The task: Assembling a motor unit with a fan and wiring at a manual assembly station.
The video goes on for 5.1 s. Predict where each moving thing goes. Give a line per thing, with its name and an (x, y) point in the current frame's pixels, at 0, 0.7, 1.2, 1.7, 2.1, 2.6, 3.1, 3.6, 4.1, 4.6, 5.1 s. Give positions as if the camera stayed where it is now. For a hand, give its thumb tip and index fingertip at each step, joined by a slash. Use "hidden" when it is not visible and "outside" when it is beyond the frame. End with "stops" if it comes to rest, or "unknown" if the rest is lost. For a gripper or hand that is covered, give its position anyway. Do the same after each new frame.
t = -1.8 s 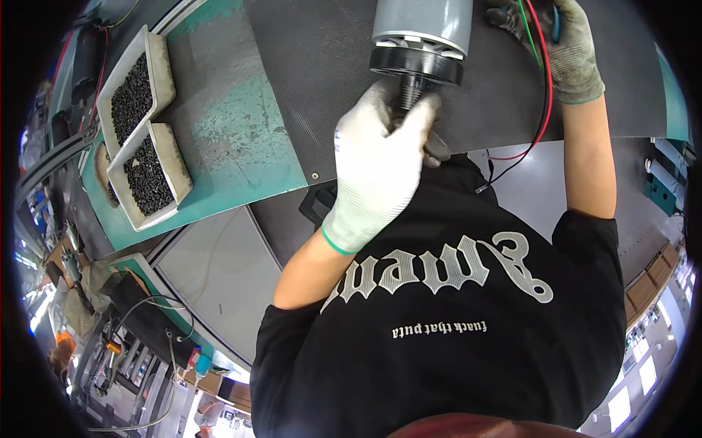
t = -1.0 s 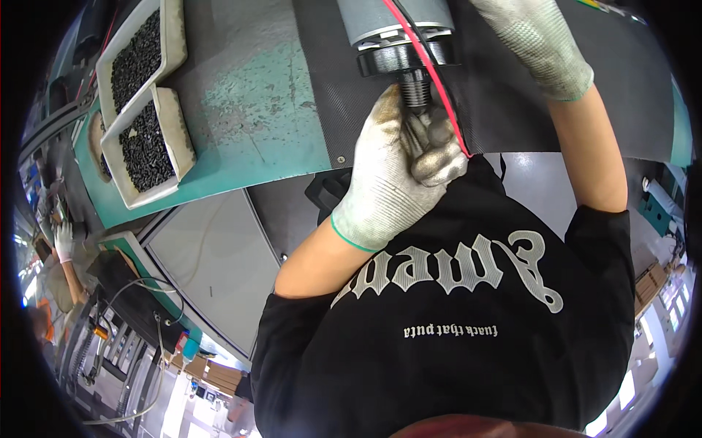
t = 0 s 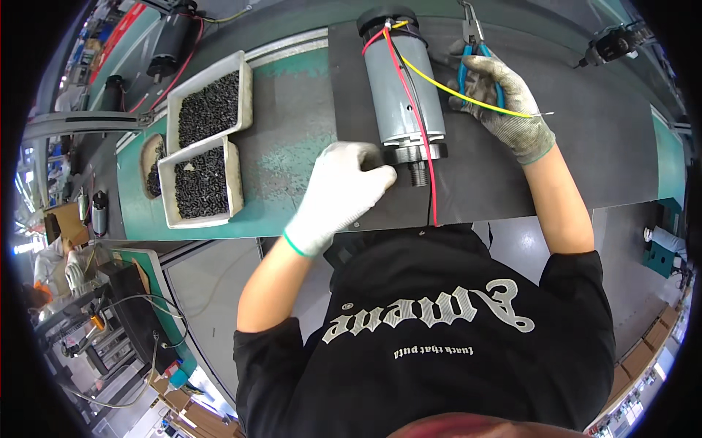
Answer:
grey cylindrical motor with black fan and wires: (403, 93) (445, 105) (485, 158) (476, 160) (502, 135) outside outside stops
grey cylindrical motor with black fan and wires: (171, 42) (171, 42) (171, 42) (171, 42) (171, 42) (171, 42) (171, 42) (196, 19) outside (453, 51) (438, 78)
blue-handled circlip pliers: (476, 53) (584, 93) (601, 177) (574, 99) (551, 114) stops
left hand: (385, 170)/(380, 173) (483, 108)/outside (468, 256)/(524, 119) (476, 266)/(511, 150) (515, 208)/(503, 24) (349, 220)/(335, 185) (322, 206)/(306, 189) (323, 205)/(307, 187) (322, 203)/(305, 188) (324, 203)/(306, 188) (213, 124)/(202, 112)
right hand: (476, 62)/(453, 51) (571, 136)/(534, 69) (563, 176)/(520, 72) (619, 140)/(610, 86) (511, 171)/(544, 114) outside (186, 48)/(195, 49) (167, 65)/(175, 72) outside (465, 143)/(479, 144) (429, 178)/(440, 176)

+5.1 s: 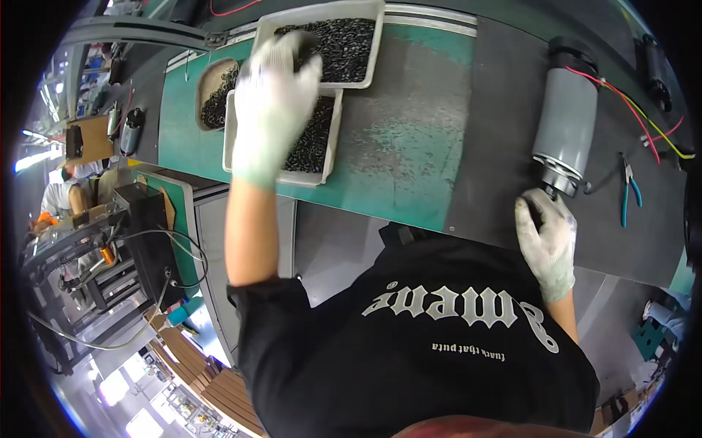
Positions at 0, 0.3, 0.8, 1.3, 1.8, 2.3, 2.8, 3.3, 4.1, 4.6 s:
grey cylindrical motor with black fan and wires: (567, 118) (573, 126) (573, 126) (573, 126) (573, 126) (573, 126) (573, 126) (573, 126) (559, 150) (592, 173)
pneumatic screwdriver with orange hose: hidden hidden hidden hidden (651, 270) (666, 288) (674, 247) (628, 279) (636, 239) (647, 256)
left hand: (319, 67)/(307, 49) (308, 46)/(294, 30) (303, 46)/(296, 42) (304, 43)/(295, 41) (310, 40)/(298, 37) (444, 107)/(468, 65) (540, 191)/(566, 191) (542, 221)/(544, 248) (534, 191)/(549, 196) (573, 213)/(578, 206)
right hand: (526, 204)/(533, 204) (557, 245)/(553, 220) (675, 152)/(676, 131) (663, 261)/(680, 220) (603, 281)/(615, 234) (662, 306)/(678, 253) (663, 275)/(668, 226) (658, 275)/(664, 237) (669, 230)/(683, 196) unknown

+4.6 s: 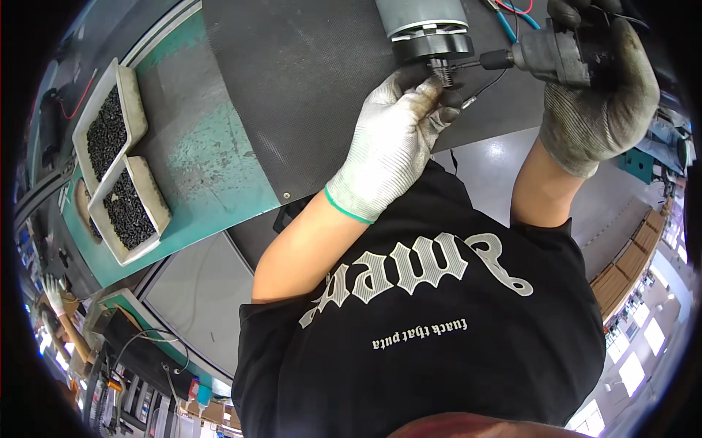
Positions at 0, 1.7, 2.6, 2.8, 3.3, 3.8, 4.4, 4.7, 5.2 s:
grey cylindrical motor with black fan and wires: (424, 20) (372, 25) (372, 25) (372, 25) (372, 25) (372, 25) (372, 25) (372, 25) (377, 34)
pneumatic screwdriver with orange hose: (570, 55) (521, 36) (559, 53) (551, 65) (541, 55) (561, 100) (603, 109) (585, 105) (538, 66)
small black screw: hidden hidden hidden (180, 104) (207, 91) (281, 106) (360, 114) (378, 101) (408, 83)
left hand: (431, 80)/(438, 69) (204, 188)/(191, 166) (103, 218)/(98, 209) (181, 107)/(169, 101) (206, 96)/(195, 83) (241, 121)/(267, 72) (307, 118)/(372, 95) (375, 114)/(402, 96) (368, 75)/(404, 86)

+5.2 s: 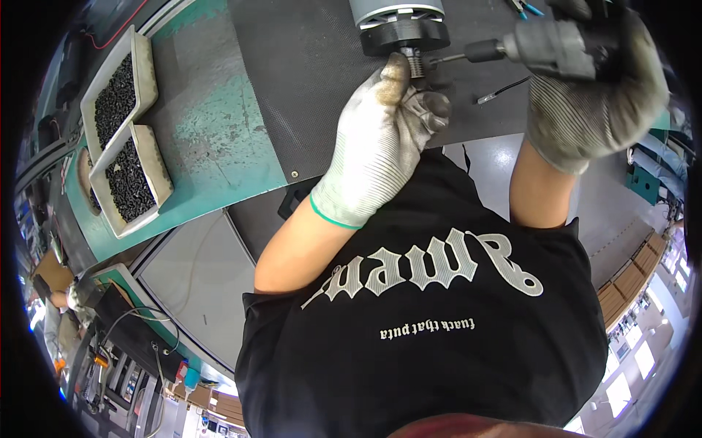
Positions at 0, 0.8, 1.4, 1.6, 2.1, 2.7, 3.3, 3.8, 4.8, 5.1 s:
grey cylindrical motor with black fan and wires: (399, 19) (400, 19) (413, 3) (423, 5) outside outside stops
blue-handled circlip pliers: (526, 9) (526, 9) (526, 9) (526, 9) (526, 9) (551, 29) (608, 74) (627, 81) (541, 29) (503, 0)
pneumatic screwdriver with orange hose: (565, 49) (505, 26) hidden (629, 31) hidden hidden hidden hidden hidden hidden
left hand: (387, 57)/(423, 71) (396, 57)/(419, 70) (421, 75)/(400, 77) (430, 75)/(408, 75) (377, 73)/(400, 86) (222, 149)/(221, 138) (92, 160)/(88, 163) (60, 180)/(56, 175) outside outside

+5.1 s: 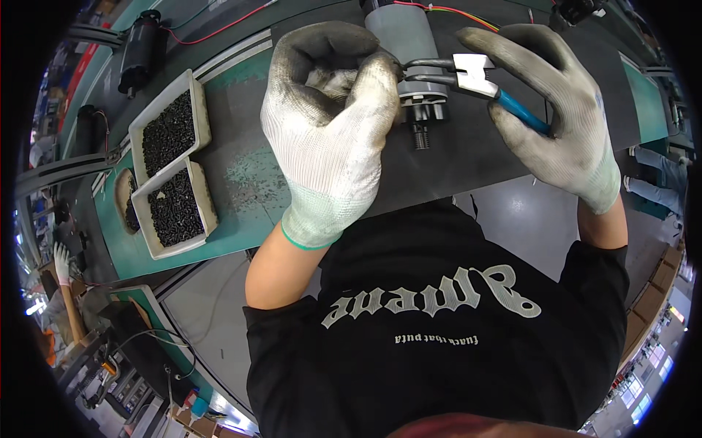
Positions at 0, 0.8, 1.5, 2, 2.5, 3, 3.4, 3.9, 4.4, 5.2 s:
grey cylindrical motor with black fan and wires: (404, 53) (402, 59) (485, 116) (495, 143) (511, 75) outside outside stops
grey cylindrical motor with black fan and wires: (139, 53) (139, 53) (139, 53) (139, 53) (139, 53) (139, 53) (139, 53) (139, 53) (139, 53) (178, 15)
blue-handled circlip pliers: (483, 79) (457, 14) (581, 108) (577, 43) (512, 55) stops
left hand: (387, 64)/(360, 37) outside (484, 216)/(497, 45) (502, 235)/(494, 114) (537, 189)/(506, 25) (292, 201)/(266, 184) (288, 223)/(270, 213) (330, 260)/(329, 258) (335, 250)/(336, 247) (163, 262)/(163, 249)
right hand: (510, 111)/(474, 44) (457, 18)/(436, 16) (626, 151)/(559, 40) (571, 61)/outside (439, 175)/(451, 91) outside outside (455, 123)/(450, 88) (463, 141)/(458, 105) (172, 32)/(181, 48)

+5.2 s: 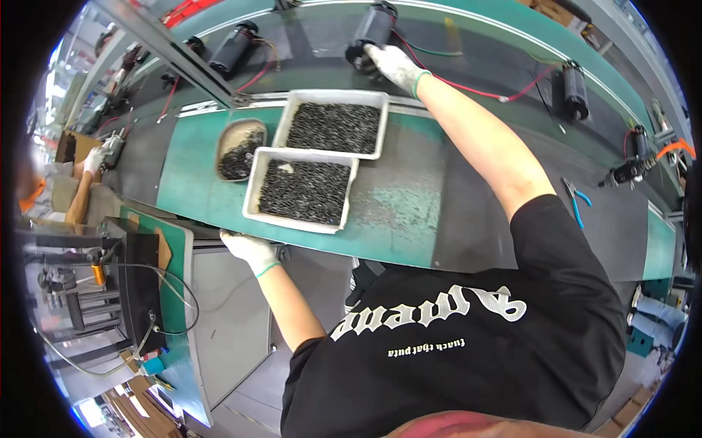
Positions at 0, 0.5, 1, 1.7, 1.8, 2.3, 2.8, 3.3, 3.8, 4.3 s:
grey cylindrical motor with black fan and wires: (373, 35) (361, 31) (402, 27) (503, 153) (498, 156) (510, 161) stops
pneumatic screwdriver with orange hose: (630, 171) (630, 171) (630, 171) (630, 171) (630, 171) (625, 170) (626, 195) (601, 213) (597, 206) (582, 207)
left hand: (224, 223)/(227, 212) (225, 219)/(227, 219) (225, 219)/(223, 219) (320, 111)/(317, 97) (318, 111)/(315, 96) (312, 110)/(304, 103) (320, 109)/(309, 102) (452, 151)/(451, 144) (512, 186)/(528, 194) (514, 196)/(513, 212)
right hand: (365, 46)/(359, 63) (324, 52)/(319, 60) (429, 52)/(443, 49) (482, 217)/(484, 219) (482, 227)/(481, 223) (632, 169)/(638, 163) (622, 190)/(627, 160) (631, 214)/(626, 174) (608, 193)/(603, 156) (600, 196)/(600, 161)

